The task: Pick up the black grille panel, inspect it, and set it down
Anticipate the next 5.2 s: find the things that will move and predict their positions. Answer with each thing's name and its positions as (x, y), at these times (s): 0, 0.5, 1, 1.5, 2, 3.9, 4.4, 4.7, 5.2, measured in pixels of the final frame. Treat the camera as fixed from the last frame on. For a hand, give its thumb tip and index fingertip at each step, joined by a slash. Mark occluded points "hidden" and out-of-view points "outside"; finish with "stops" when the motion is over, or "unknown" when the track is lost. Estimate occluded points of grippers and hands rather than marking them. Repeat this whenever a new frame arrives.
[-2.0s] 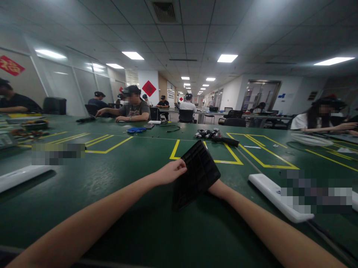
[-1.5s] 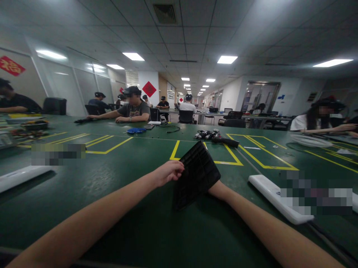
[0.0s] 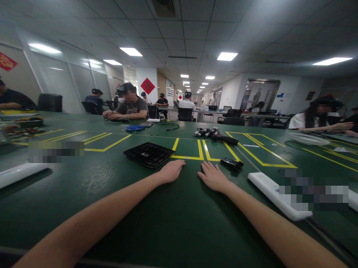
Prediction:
black grille panel: (149, 155) (149, 155) (149, 155) (149, 155) (157, 153) (205, 171) stops
small black plastic part: (232, 165) (232, 165) (232, 165) (227, 163) (222, 160) hidden hidden hidden hidden
left hand: (182, 168)/(187, 166) (196, 187)/(199, 181) (181, 166)/(178, 164) (151, 143)/(150, 144) (157, 154)/(151, 157) (194, 167)/(190, 168) (193, 164)/(188, 169) (192, 166)/(191, 168) (189, 162)/(187, 162)
right hand: (197, 172)/(201, 164) (194, 182)/(192, 173) (226, 158)/(229, 150) (227, 161)/(232, 163) (220, 163)/(220, 159) unknown

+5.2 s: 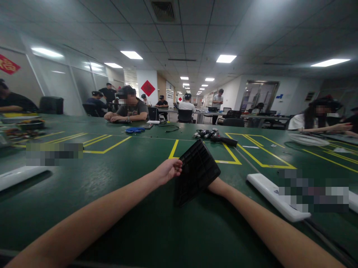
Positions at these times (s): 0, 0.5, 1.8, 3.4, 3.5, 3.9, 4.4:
black grille panel: (196, 173) (198, 171) (140, 155) (140, 155) (140, 155) (143, 155) (181, 153)
small black plastic part: hidden hidden (224, 166) (224, 166) (224, 166) (223, 166) (198, 165)
left hand: (184, 164)/(182, 164) (188, 172)/(184, 167) (173, 168)/(180, 165) unknown
right hand: (195, 176)/(187, 168) (194, 175)/(188, 166) (195, 174)/(199, 166) (223, 167)/(226, 163) (223, 167)/(227, 163) (224, 167)/(227, 163) (203, 171)/(200, 160)

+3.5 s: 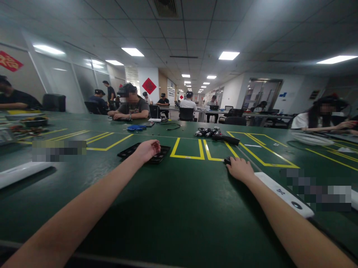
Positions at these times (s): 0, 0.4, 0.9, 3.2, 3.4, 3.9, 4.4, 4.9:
black grille panel: (144, 152) (146, 152) (185, 150) (201, 170) stops
small black plastic part: (229, 162) (229, 163) (206, 161) hidden hidden hidden hidden hidden
right hand: (227, 164)/(231, 161) (228, 164)/(231, 161) (207, 168)/(204, 157) unknown

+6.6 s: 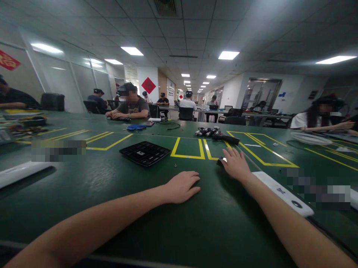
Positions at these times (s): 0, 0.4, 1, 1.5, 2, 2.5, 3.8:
black grille panel: (145, 153) (145, 153) (151, 153) (158, 153) (195, 164) (202, 169) (198, 170)
small black plastic part: (223, 162) (223, 162) (231, 161) (222, 159) (215, 163) hidden hidden
left hand: (200, 189)/(202, 181) (182, 166)/(179, 165) (149, 144)/(144, 146) (157, 154)/(151, 154) (194, 165)/(192, 161) (195, 171)/(193, 164) (189, 163)/(186, 165)
right hand: (222, 160)/(222, 152) (226, 162)/(227, 160) (227, 162)/(229, 159) (219, 162)/(218, 156) (205, 170)/(201, 159) (201, 175)/(194, 169) (199, 176)/(193, 176)

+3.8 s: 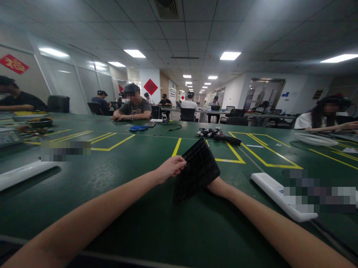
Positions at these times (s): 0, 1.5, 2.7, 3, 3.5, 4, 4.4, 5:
black grille panel: (196, 170) (195, 170) (141, 153) (144, 153) stops
left hand: (188, 163)/(184, 165) (190, 171)/(188, 165) (156, 149)/(161, 148) (176, 165)/(181, 162) (198, 196)/(201, 182) (177, 168)/(176, 167) (156, 145)/(155, 144) (147, 155)/(139, 157)
right hand: (197, 177)/(191, 176) (196, 177)/(189, 172) (216, 159)/(220, 151) (193, 176)/(195, 166) (218, 161)/(221, 153) (223, 163)/(225, 160) stops

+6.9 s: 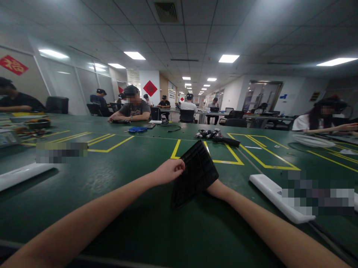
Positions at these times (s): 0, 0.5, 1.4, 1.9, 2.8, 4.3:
black grille panel: (195, 173) (194, 174) (195, 173) (184, 155) (140, 155) (140, 155)
small black plastic part: hidden hidden hidden (204, 163) (223, 164) (223, 164)
left hand: (182, 172)/(184, 172) (186, 167)/(183, 171) (185, 169)/(183, 165) (174, 159)/(170, 157) (176, 166)/(183, 164) (175, 169)/(170, 170)
right hand: (195, 178)/(188, 168) (194, 178)/(187, 167) (195, 178)/(188, 168) (205, 168)/(203, 160) (195, 175)/(197, 165) (222, 166)/(224, 162)

